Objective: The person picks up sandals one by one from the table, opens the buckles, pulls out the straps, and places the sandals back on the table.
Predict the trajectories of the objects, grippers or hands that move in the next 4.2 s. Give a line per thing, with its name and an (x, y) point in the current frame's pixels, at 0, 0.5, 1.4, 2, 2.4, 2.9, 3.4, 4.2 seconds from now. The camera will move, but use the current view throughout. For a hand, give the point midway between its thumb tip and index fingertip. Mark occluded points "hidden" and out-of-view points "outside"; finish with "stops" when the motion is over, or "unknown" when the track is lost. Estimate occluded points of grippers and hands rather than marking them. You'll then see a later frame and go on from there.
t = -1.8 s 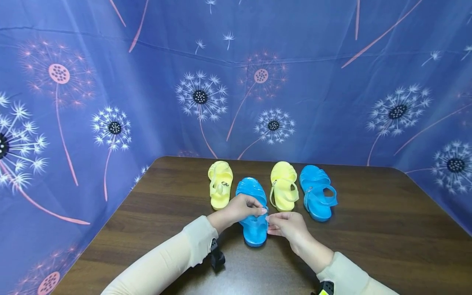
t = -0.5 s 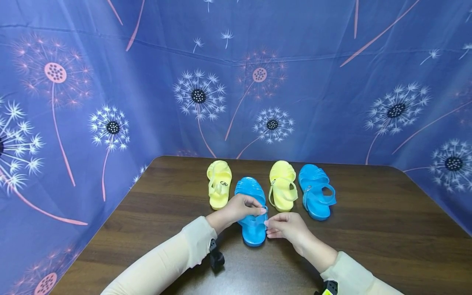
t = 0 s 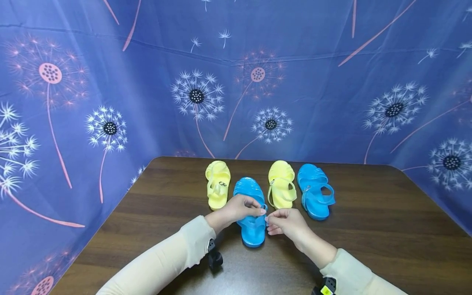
right hand: (272, 221) (271, 218) (270, 210) (269, 205) (269, 206) (271, 211) (269, 208) (275, 201)

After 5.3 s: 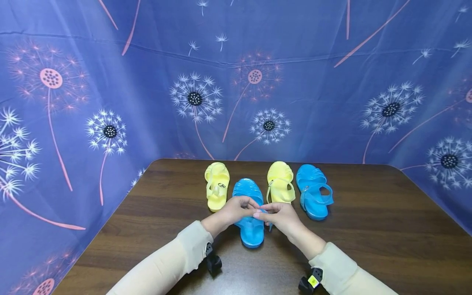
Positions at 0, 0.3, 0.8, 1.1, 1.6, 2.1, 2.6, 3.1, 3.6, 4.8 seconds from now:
left hand: (264, 213) (262, 210) (259, 209) stops

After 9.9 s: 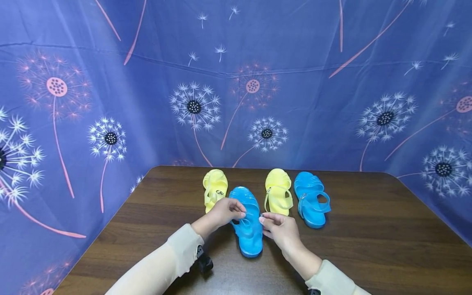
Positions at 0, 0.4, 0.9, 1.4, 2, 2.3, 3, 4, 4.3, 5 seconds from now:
left hand: (250, 216) (244, 206) (239, 210) (241, 217) (243, 225) (245, 230) (247, 240) (245, 241) (245, 240) (246, 237)
right hand: (266, 219) (264, 219) (265, 224) (263, 224) (261, 227) (260, 230) (259, 235) stops

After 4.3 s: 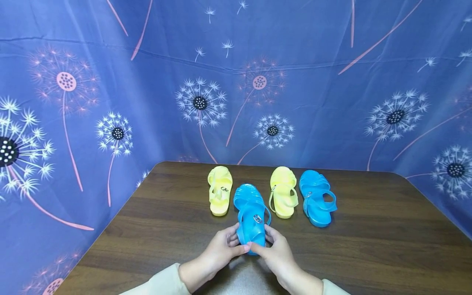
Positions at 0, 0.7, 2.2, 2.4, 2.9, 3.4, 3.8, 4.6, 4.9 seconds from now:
blue plastic sandal: (251, 218) (251, 216) (251, 212) (251, 211) (250, 210) (251, 208) (251, 207) (250, 205) (250, 203)
left hand: (250, 237) (250, 234) (250, 228) (250, 228) (250, 225) (250, 224) (250, 223) (249, 219) (249, 218)
right hand: (262, 236) (262, 234) (261, 228) (261, 227) (260, 226) (260, 223) (260, 223) (261, 220) (261, 218)

